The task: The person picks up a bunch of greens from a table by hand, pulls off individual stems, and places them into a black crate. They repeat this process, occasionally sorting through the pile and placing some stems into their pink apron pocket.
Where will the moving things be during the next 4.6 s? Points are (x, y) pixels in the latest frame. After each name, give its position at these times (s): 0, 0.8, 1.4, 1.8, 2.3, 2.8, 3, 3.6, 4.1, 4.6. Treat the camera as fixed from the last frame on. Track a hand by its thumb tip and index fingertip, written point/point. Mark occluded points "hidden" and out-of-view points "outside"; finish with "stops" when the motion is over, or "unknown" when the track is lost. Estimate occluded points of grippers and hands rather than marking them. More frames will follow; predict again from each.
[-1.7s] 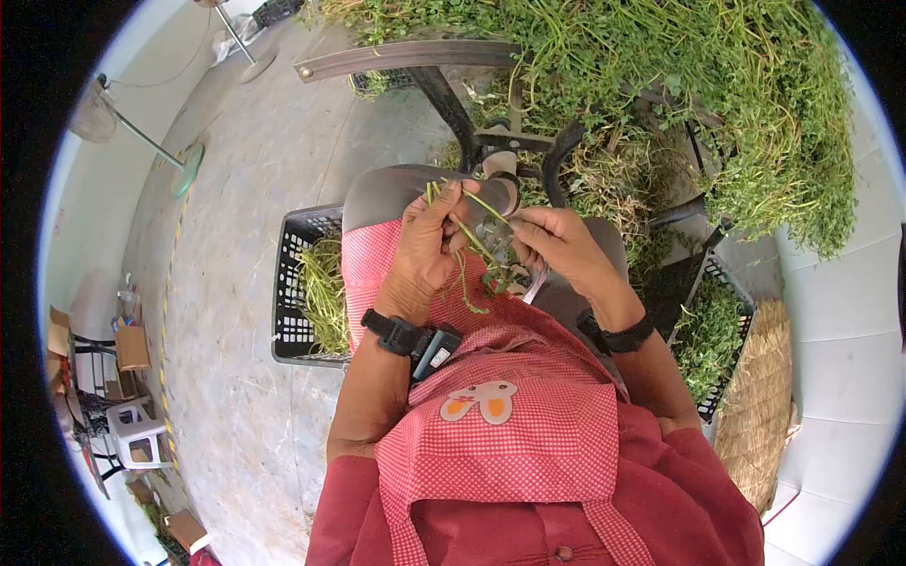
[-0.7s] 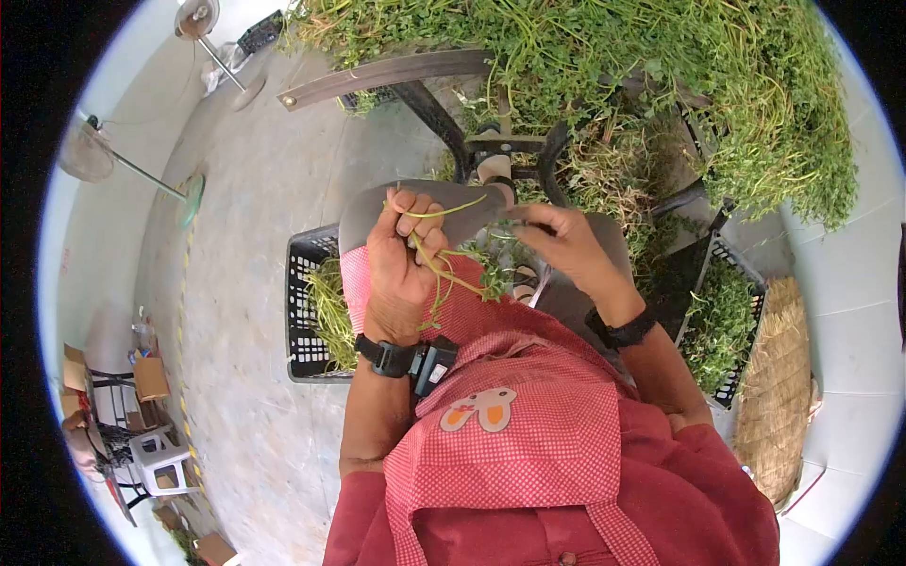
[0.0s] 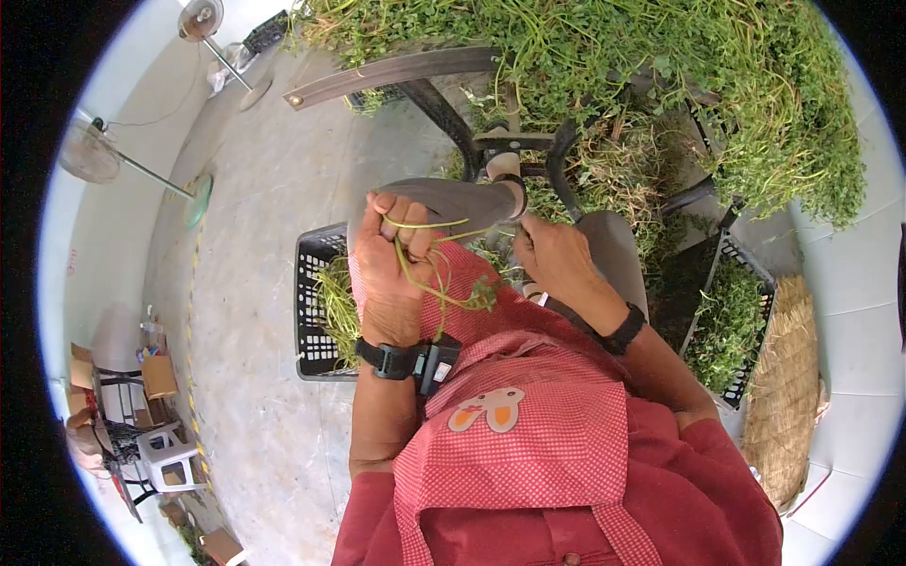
small bunch of thin green stems: (411, 258) (422, 252) (396, 264) (400, 257) (396, 246) (382, 250) (382, 250) (392, 245) (412, 259) (235, 278)
handful of plucked green leaves: hidden hidden (534, 248) (477, 296) hidden hidden hidden hidden (532, 254) (605, 240)
left hand: (373, 193)/(381, 211) (373, 191)/(391, 214) (349, 195)/(359, 220) (347, 201)/(363, 219) (336, 203)/(356, 217) (315, 210)/(332, 222) (315, 211)/(333, 223) (317, 209)/(340, 228) (352, 206)/(374, 239) (202, 246)/(223, 260)
right hand: (520, 238)/(532, 238) (451, 280)/(459, 289) (528, 223)/(515, 227) (452, 314)/(451, 296) (476, 283)/(475, 291) (471, 270)/(460, 273) (447, 293)/(447, 285) (477, 278)/(479, 279) (537, 227)/(530, 232) (606, 212)/(596, 218)

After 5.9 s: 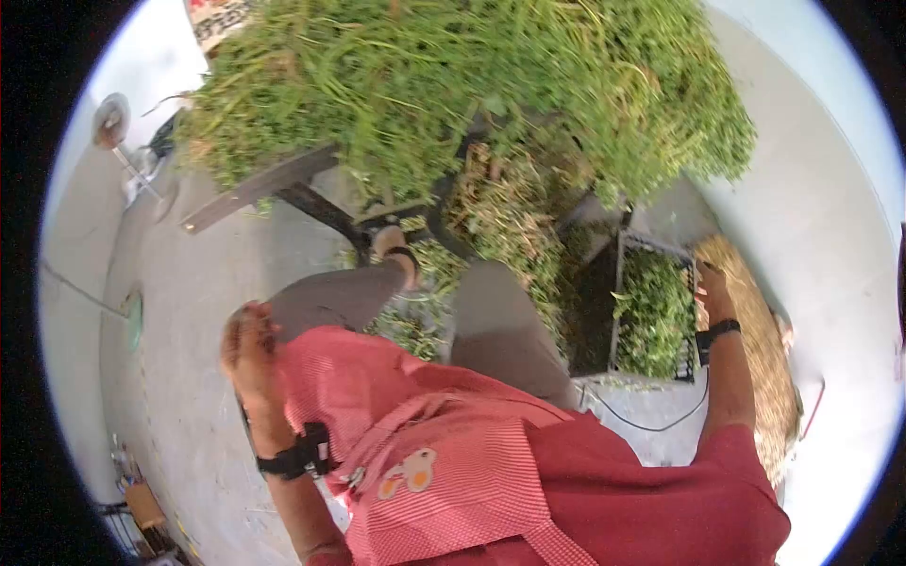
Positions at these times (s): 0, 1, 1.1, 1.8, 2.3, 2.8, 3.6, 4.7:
branching green plant with brown root: hidden (355, 52) (355, 52) (376, 54) (364, 86) (354, 90) (356, 346) (328, 375)
left hand: (248, 315)/(255, 306) (265, 313)/(275, 309) (268, 312)/(278, 308) (272, 314)/(282, 309) (374, 198)/(323, 153) (397, 148)/(382, 132) (325, 378)/(321, 354) (283, 418)/(284, 403)
right hand: (690, 259)/(698, 257) (401, 42)/outside (389, 44)/outside (426, 38)/(437, 26) (421, 80)/(406, 58) (409, 105)/(392, 85) (394, 95)/(383, 68) (467, 122)/(445, 110)

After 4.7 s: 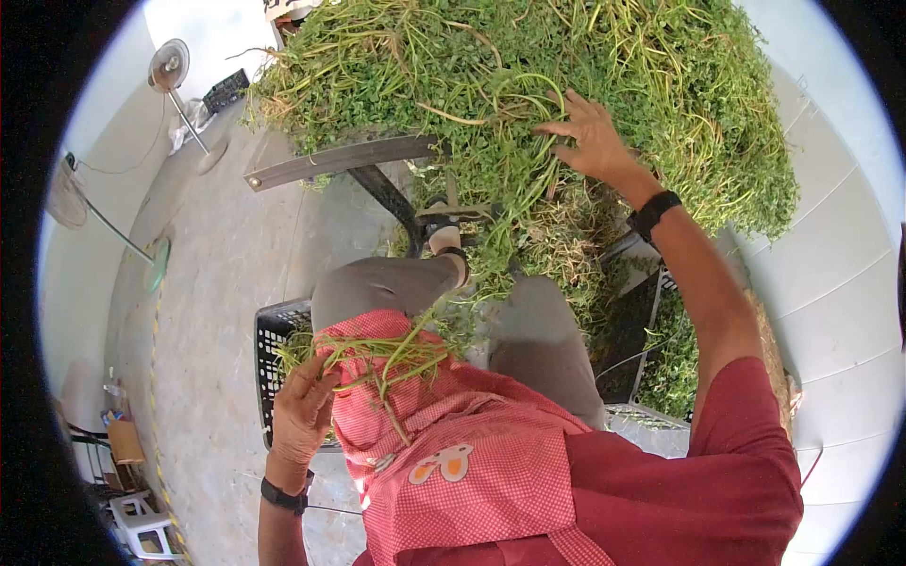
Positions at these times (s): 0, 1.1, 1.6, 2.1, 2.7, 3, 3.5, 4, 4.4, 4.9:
branching green plant with brown root: (379, 357) (361, 371) (368, 375) (357, 384) (363, 383) (363, 381) (359, 378) (358, 381) (365, 362) (345, 361)
tangled clump of leafy greens: (527, 141) outside (591, 88) (616, 146) (602, 142) (597, 140) (591, 143) (597, 142) hidden hidden
left hand: (327, 391)/(334, 376) (324, 404)/(324, 389) (321, 399)/(317, 385) (311, 390)/(311, 386) (314, 387)/(314, 382) (314, 389)/(316, 384) (313, 389)/(314, 383) (317, 388)/(317, 384) (321, 383)/(321, 374) (318, 387)/(321, 376)
right hand: (558, 144)/(539, 128) outside (633, 24)/(635, 37) (599, 38)/(596, 54) (601, 48)/(591, 64) (616, 62)/(606, 82) (609, 92)/(601, 111) (617, 139)/(609, 147) (472, 272)/(464, 263) (380, 378)/(348, 342)

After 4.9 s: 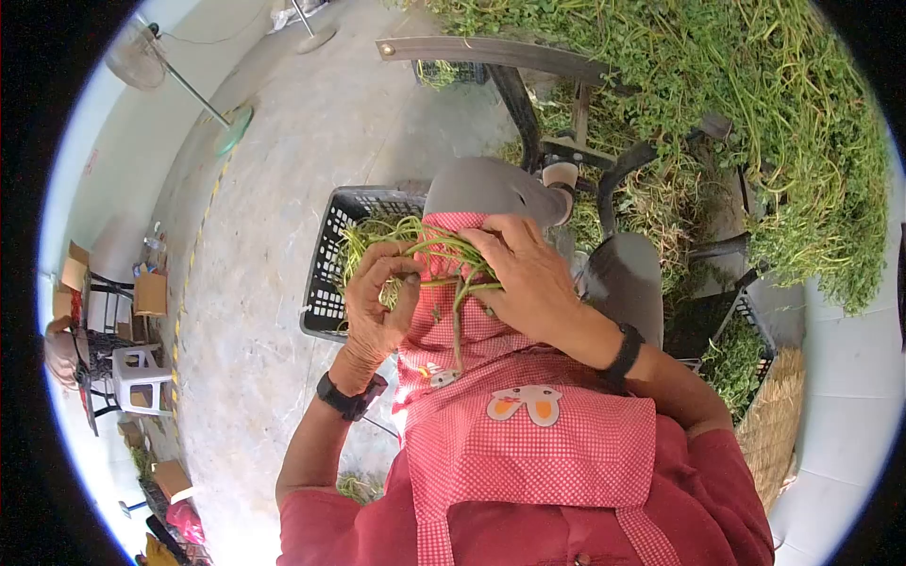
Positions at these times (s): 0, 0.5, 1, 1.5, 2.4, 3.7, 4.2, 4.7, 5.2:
branching green plant with brown root: (446, 258) (566, 215) (554, 253) (522, 299) (548, 260) (602, 262) (611, 269) (625, 274) (624, 288)
left hand: (409, 276)/(417, 265) (424, 234)/(432, 212) (513, 192)/(530, 194) (463, 230)/(475, 257) (517, 188)/(542, 197) (543, 200)/(546, 219) (568, 216)/(579, 227) (594, 254)/(602, 247) (590, 250)/(579, 257)
right hand: (484, 287)/(467, 237) (545, 202)/(534, 200) (573, 246)/(547, 241) (616, 253)/(600, 247) (619, 282)/(609, 224) (726, 209)/(695, 219) (718, 200)/(685, 213) (725, 214)/(693, 228) (694, 224)/(671, 237)

